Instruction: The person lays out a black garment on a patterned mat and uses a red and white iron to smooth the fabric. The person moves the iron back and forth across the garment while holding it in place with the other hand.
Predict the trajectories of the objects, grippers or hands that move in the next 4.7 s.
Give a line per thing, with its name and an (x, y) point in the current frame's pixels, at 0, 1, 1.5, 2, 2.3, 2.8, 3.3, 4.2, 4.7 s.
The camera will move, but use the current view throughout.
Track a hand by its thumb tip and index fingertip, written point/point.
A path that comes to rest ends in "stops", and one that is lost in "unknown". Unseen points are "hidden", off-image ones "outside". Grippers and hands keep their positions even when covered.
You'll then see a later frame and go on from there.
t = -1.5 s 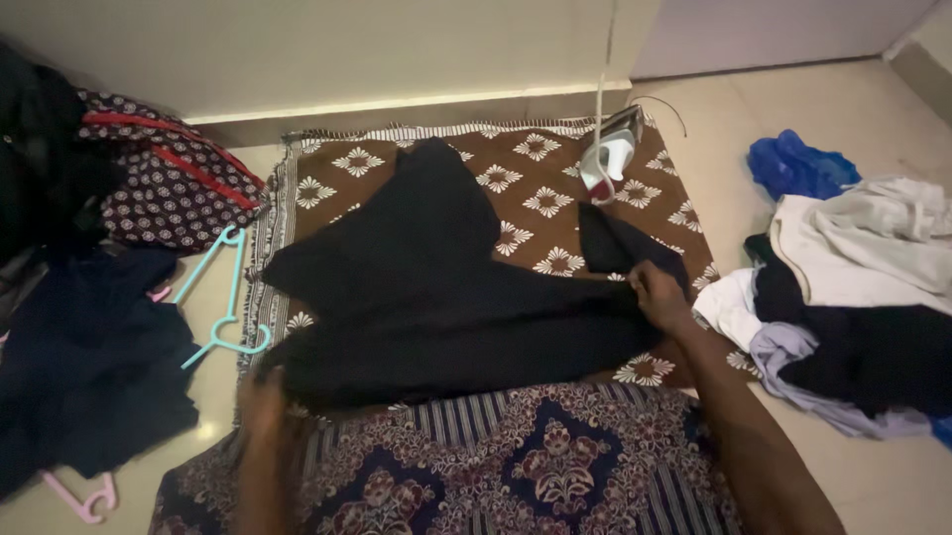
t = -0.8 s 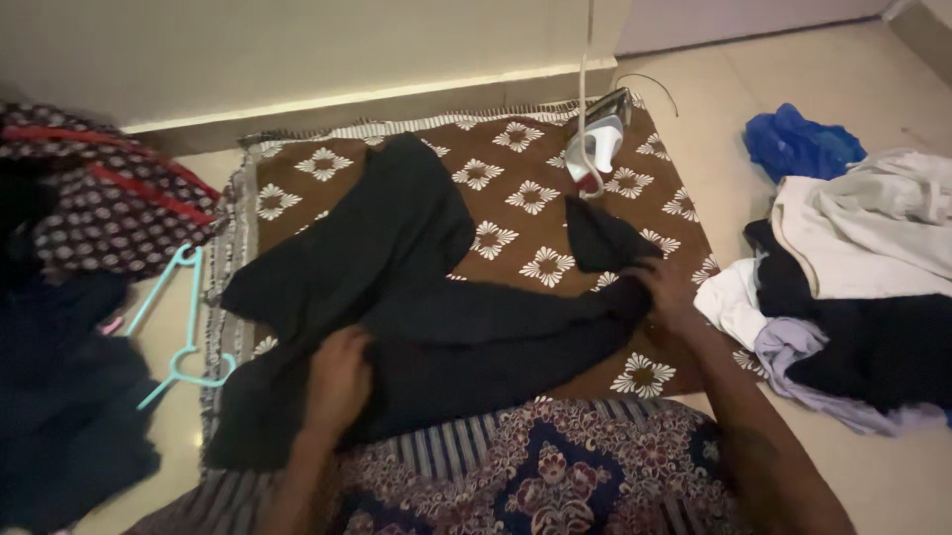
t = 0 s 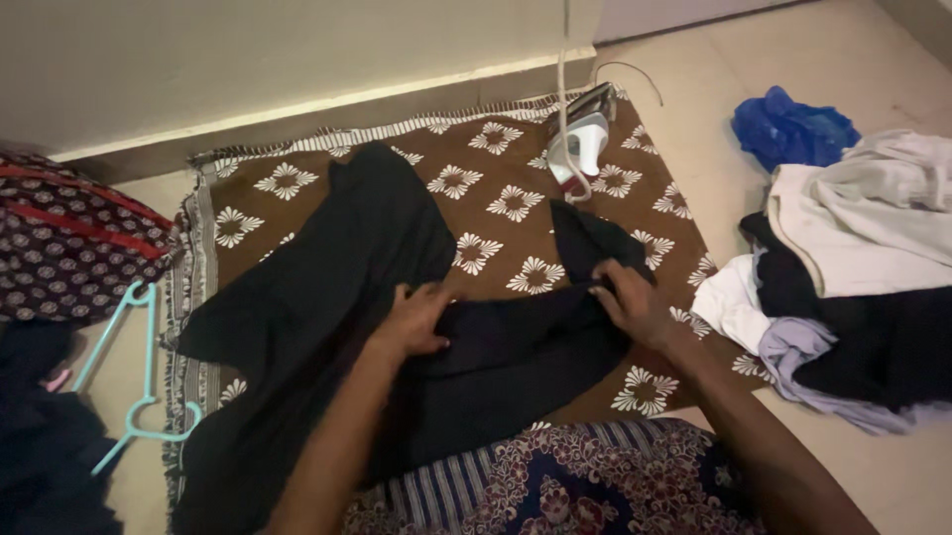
black garment: (402, 364) (359, 409) (368, 396) (217, 407) (213, 428) (296, 456) (360, 364) (361, 342) (357, 335)
left hand: (441, 343)/(453, 299) (308, 391)/(306, 342) (277, 354)/(285, 342) (43, 376)/(60, 380) (28, 413)/(43, 401) (72, 434)/(80, 423) (206, 298)/(197, 299) (219, 291)/(211, 299) (328, 442)/(303, 398)
right hand: (596, 290)/(601, 277) (600, 333)/(598, 315) (720, 317)/(694, 290) (638, 320)/(613, 301) (629, 302)/(605, 277) (754, 337)/(742, 325) (676, 223)/(687, 216) (715, 202)/(733, 213) (695, 250)/(713, 242)

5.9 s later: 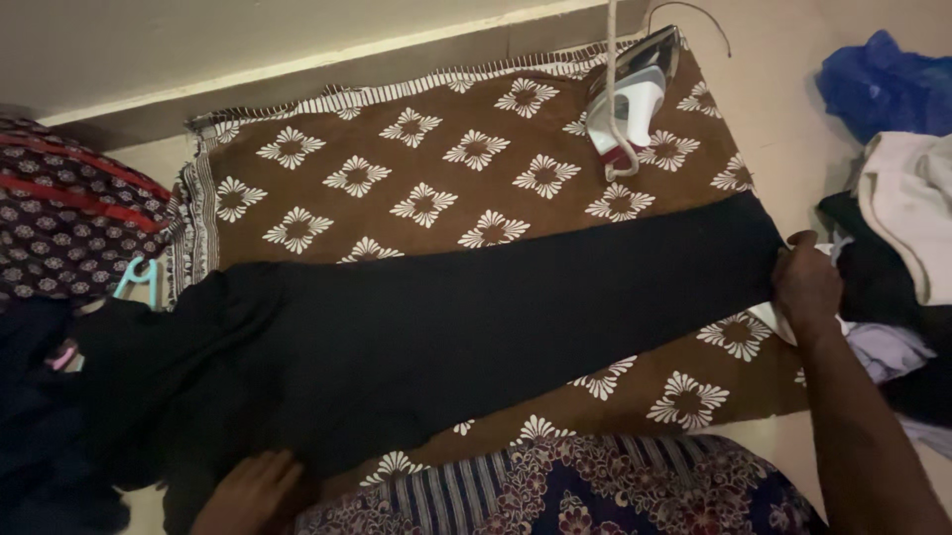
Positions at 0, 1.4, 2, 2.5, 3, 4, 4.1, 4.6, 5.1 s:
red and white iron: (631, 104) (631, 104) (631, 104) (648, 97) (627, 202) (602, 301) (600, 294) (592, 263) (599, 290)
left hand: (287, 494)/(298, 465) (345, 316)/(305, 278) (361, 337)/(334, 301) (363, 340)/(336, 304) (363, 343)/(336, 305) (371, 341)/(344, 304) stops
right hand: (783, 251)/(797, 243) (731, 261)/(764, 222) (579, 161)/(643, 138) (649, 112)/(666, 112) (635, 171)/(654, 175) (577, 287)/(611, 286) (575, 279)/(609, 278) (570, 247)/(602, 247) (574, 275)/(605, 273)

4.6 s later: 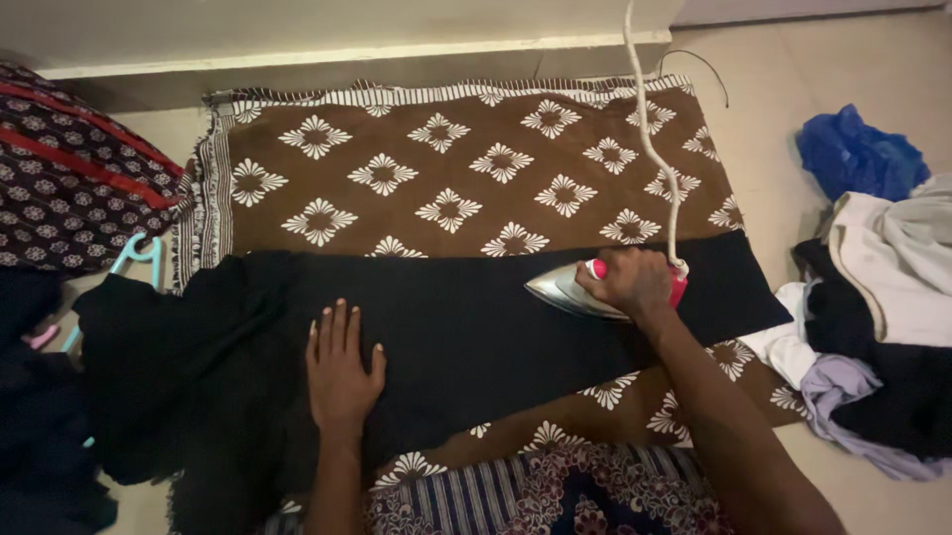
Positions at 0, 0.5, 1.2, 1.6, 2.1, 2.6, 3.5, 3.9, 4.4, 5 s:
red and white iron: (604, 285) (609, 312) (600, 284) (600, 295) (604, 318) (594, 268) (588, 295) (585, 294) (591, 326) (577, 277)
right hand: (579, 268)/(608, 271) (581, 295)/(609, 295) (570, 267)/(600, 268) (571, 279)/(598, 277) (574, 300)/(601, 295) (565, 244)/(599, 248) (560, 276)/(584, 274) (555, 279)/(581, 272) (561, 309)/(590, 300) (550, 258)/(584, 258)

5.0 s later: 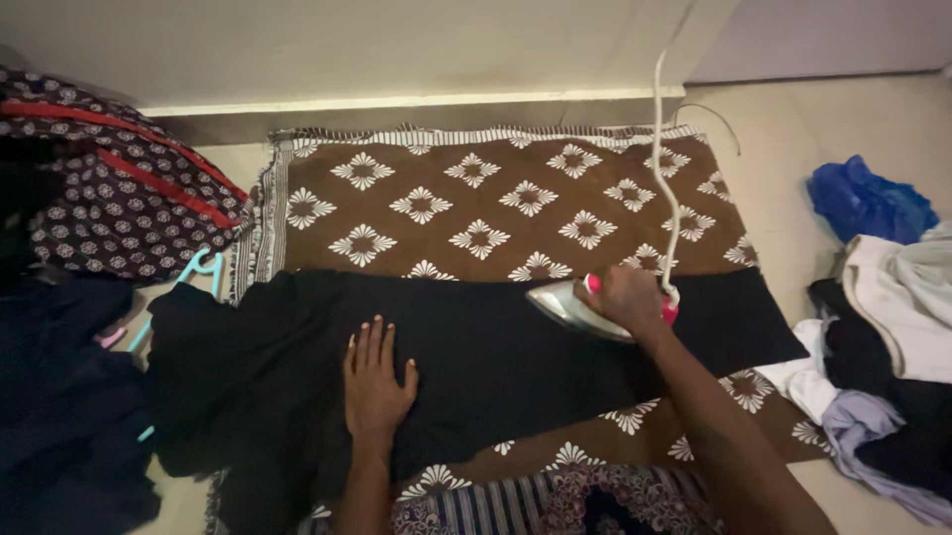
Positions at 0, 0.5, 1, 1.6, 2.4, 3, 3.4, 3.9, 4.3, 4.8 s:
red and white iron: (601, 305) (618, 363) (605, 305) (632, 355) (640, 313) (664, 352) (661, 327) (680, 367) (681, 339) (685, 352)
right hand: (575, 286)/(607, 289) (589, 348)/(616, 346) (577, 283)/(612, 288) (603, 336)/(636, 342) (616, 276)/(646, 289) (655, 301)/(684, 327) (654, 277)/(685, 299) (664, 324)/(699, 342) (671, 295)/(704, 313) (675, 311)/(701, 332)

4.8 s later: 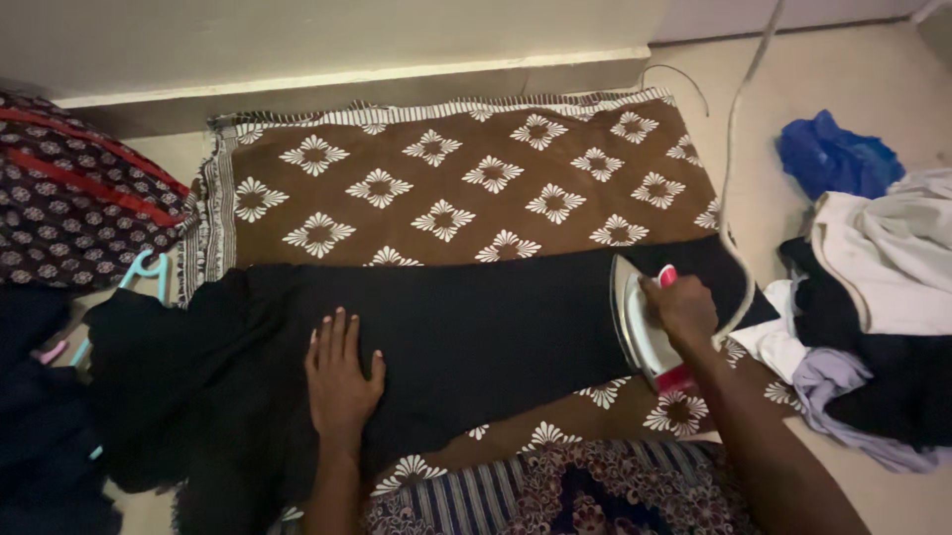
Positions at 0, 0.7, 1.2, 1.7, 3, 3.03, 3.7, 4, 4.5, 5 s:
red and white iron: (652, 321) (671, 301) (684, 315) (696, 319) (715, 295) (715, 294) (716, 314) (722, 295) (718, 299) (713, 312)
right hand: (640, 280)/(667, 299) (661, 257)/(694, 271) (675, 271)/(708, 286) (692, 275)/(725, 295) (712, 247)/(746, 265) (713, 246)/(746, 264) (718, 267)/(751, 287) (727, 242)/(755, 262) (721, 253)/(742, 264) (726, 259)/(753, 280)

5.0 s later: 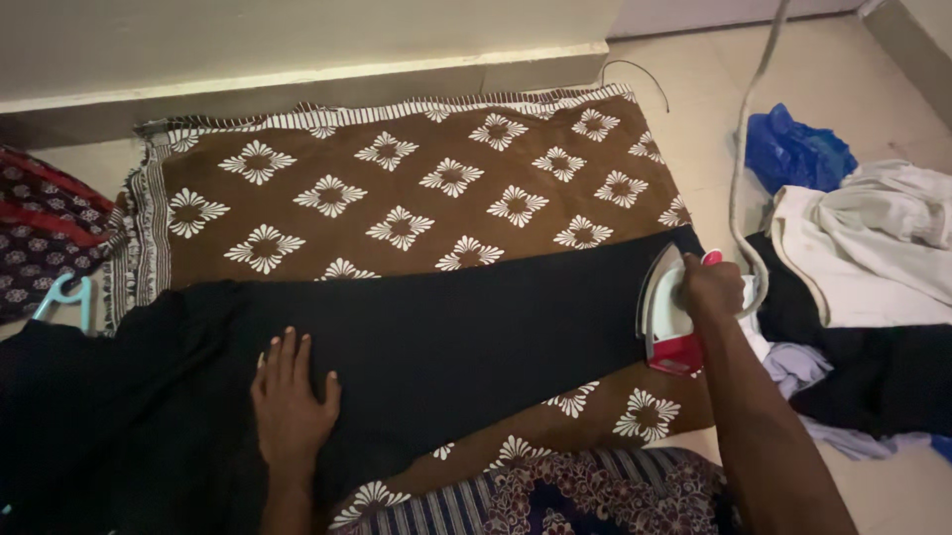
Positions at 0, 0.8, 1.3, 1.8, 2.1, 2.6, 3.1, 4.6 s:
red and white iron: (675, 308) (670, 306) (676, 297) (673, 293) (658, 326) (651, 302) (646, 316) (624, 327)
right hand: (686, 255)/(712, 275) (675, 255)/(701, 274) (680, 248)/(706, 267) (672, 243)/(699, 258) (655, 276)/(683, 297) (646, 254)/(676, 272) (639, 271)/(669, 289) (615, 281)/(647, 295)

